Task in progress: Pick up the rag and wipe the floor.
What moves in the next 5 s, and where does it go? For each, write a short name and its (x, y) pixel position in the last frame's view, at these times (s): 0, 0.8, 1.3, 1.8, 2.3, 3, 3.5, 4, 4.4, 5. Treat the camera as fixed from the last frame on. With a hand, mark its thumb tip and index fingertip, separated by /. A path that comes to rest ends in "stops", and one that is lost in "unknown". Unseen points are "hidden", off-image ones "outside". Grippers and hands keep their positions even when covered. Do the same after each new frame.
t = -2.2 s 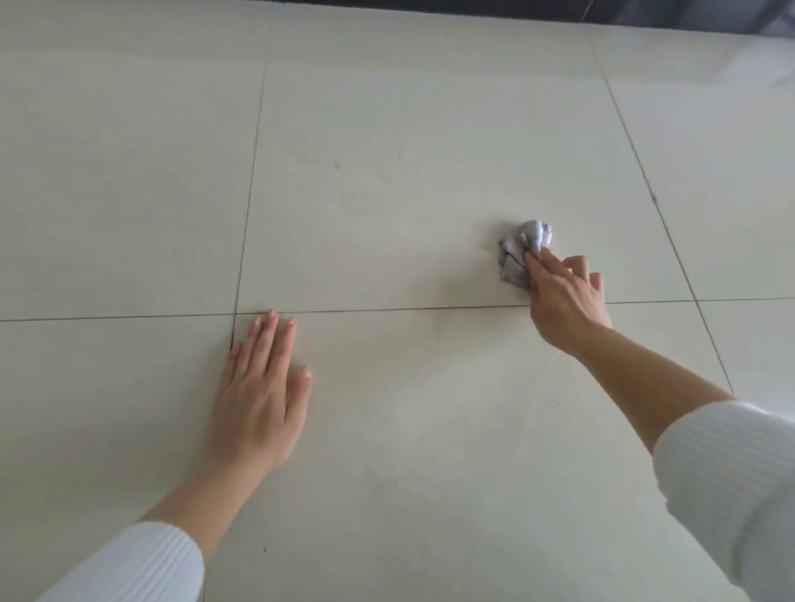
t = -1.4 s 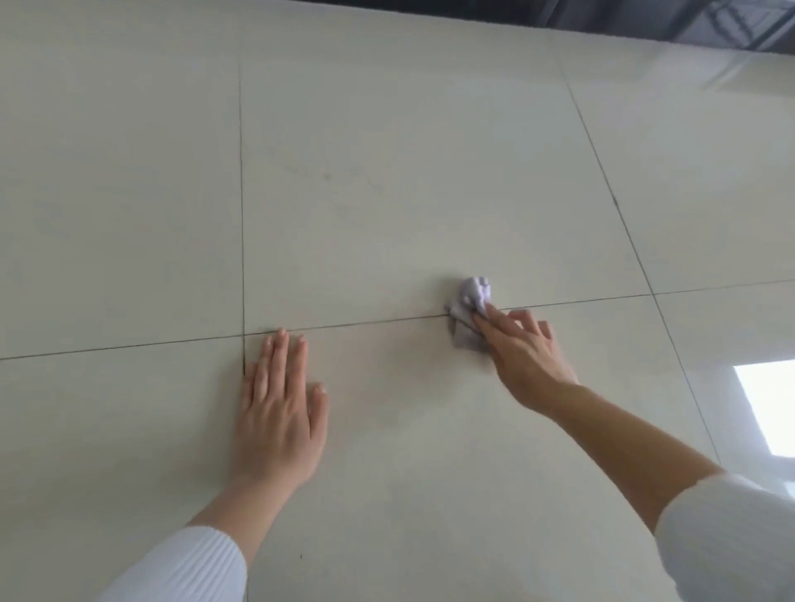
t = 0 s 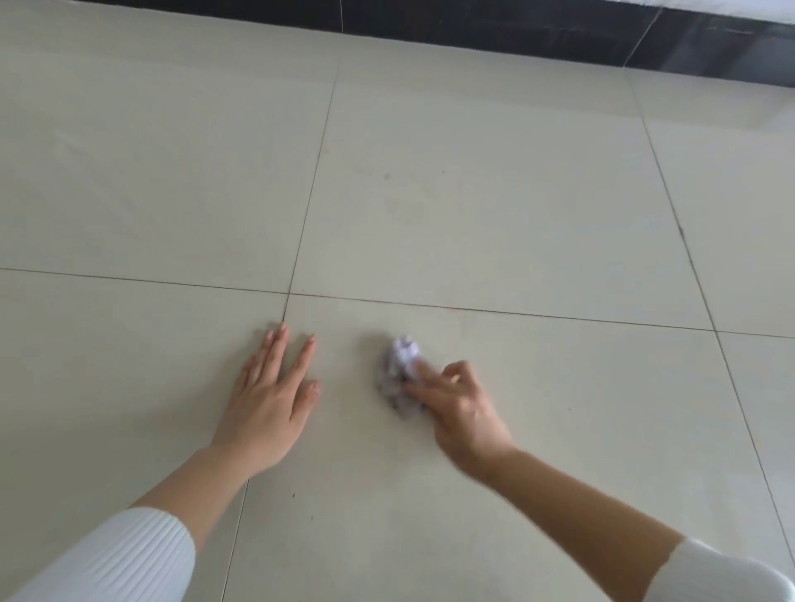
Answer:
gray rag: (404, 376) (307, 468) (481, 314) (393, 288) (483, 182) (474, 150) (435, 168) (352, 153) (449, 123) (300, 179)
left hand: (313, 383)/(308, 334) (300, 360)/(312, 332) (311, 360)/(306, 325) (333, 255)/(317, 226) (327, 230)/(306, 203) (327, 234)/(307, 207) stops
right hand: (441, 397)/(397, 387) (355, 479)/(312, 477) (512, 343)/(484, 312) (421, 304)/(400, 291) (490, 187)/(489, 162) (480, 168)/(481, 135) (459, 185)/(440, 152) (366, 158)/(351, 148) (453, 129)/(452, 115) (326, 180)/(298, 165)

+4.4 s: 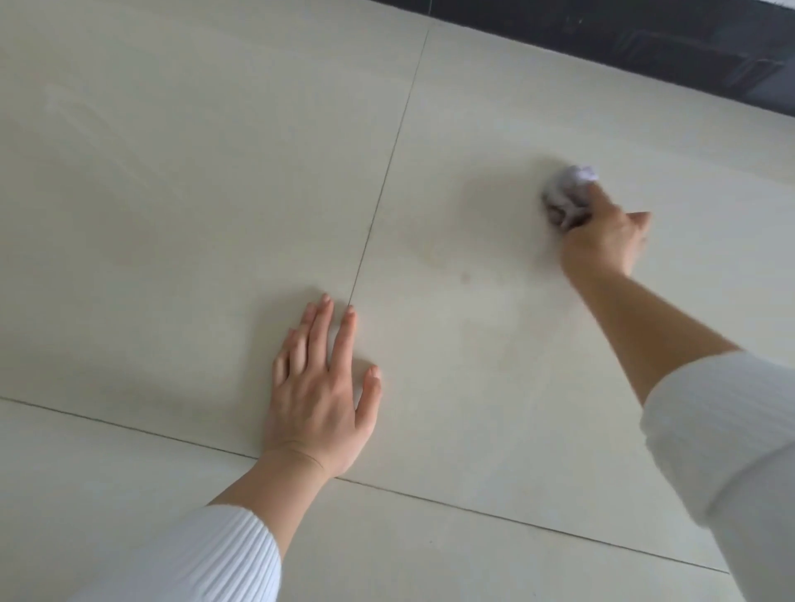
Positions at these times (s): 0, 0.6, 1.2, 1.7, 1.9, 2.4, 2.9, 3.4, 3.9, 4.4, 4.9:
gray rag: (569, 197) (341, 267) (367, 232) (323, 438) (302, 560) (297, 503) outside outside (335, 499) outside (394, 384)
left hand: (368, 368)/(344, 314) (371, 369)/(348, 316) (369, 364)/(343, 305) (266, 398)/(241, 342) (232, 448)/(203, 388) (238, 440)/(205, 380) outside/(170, 567) outside outside outside/(58, 546) (66, 432)/(96, 361)
right hand: (575, 210)/(575, 184) (379, 274)/(341, 245) (391, 241)/(368, 206) (380, 447)/(318, 419) (367, 547)/(290, 543) (360, 533)/(307, 480) outside outside (382, 519)/(339, 472) outside (423, 420)/(417, 376)

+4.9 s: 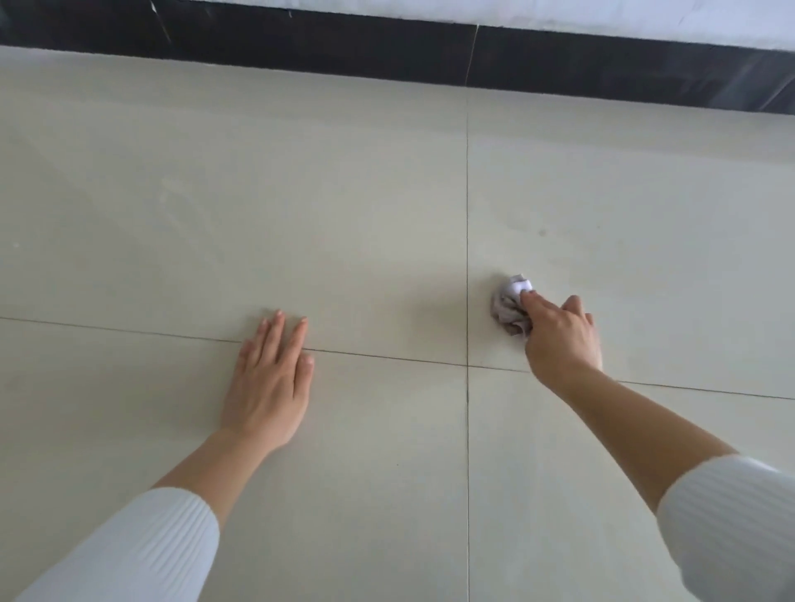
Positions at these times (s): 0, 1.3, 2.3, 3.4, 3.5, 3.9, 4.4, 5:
gray rag: (513, 305) (400, 264) (431, 228) (358, 161) (335, 184) (422, 195) (242, 364) (267, 336)
left hand: (304, 355)/(298, 321) (309, 275)/(301, 251) (311, 279)/(301, 254) (311, 282)/(302, 256) (313, 281)/(304, 256) (312, 276)/(298, 247) (214, 306)/(227, 281) (205, 341)/(215, 304)
right hand: (544, 322)/(529, 296) (429, 291)/(408, 254) (454, 233)/(434, 212) (380, 169)/(362, 162) (356, 188)/(334, 176) (439, 206)/(424, 207) (281, 356)/(236, 353) (291, 341)/(257, 328)

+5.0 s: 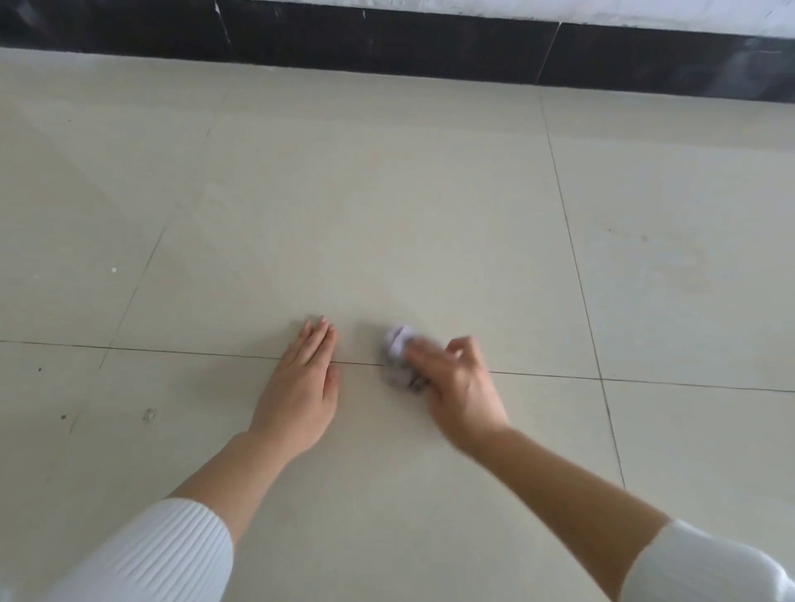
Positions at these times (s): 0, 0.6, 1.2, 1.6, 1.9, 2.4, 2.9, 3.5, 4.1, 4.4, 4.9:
gray rag: (405, 357) (380, 366) (438, 277) (390, 182) (302, 275) (255, 243) (346, 313) (461, 320) outside (364, 515) (362, 520)
left hand: (335, 363)/(331, 323) (312, 369)/(317, 333) (280, 321)/(251, 285) (277, 302)/(256, 271) (277, 304)/(248, 268) (259, 301)/(237, 267) (260, 301)/(244, 273) (280, 345)/(254, 304) (268, 469)/(256, 423) (274, 492)/(261, 435) (323, 544)/(322, 464)
right hand: (431, 361)/(394, 349) (392, 368)/(372, 362) (469, 289)/(442, 263) (407, 182)/(395, 180) (331, 261)/(297, 265) (282, 243)/(252, 233) (373, 335)/(347, 305) (485, 332)/(462, 312) outside (403, 533)/(375, 478) (389, 538)/(396, 530)

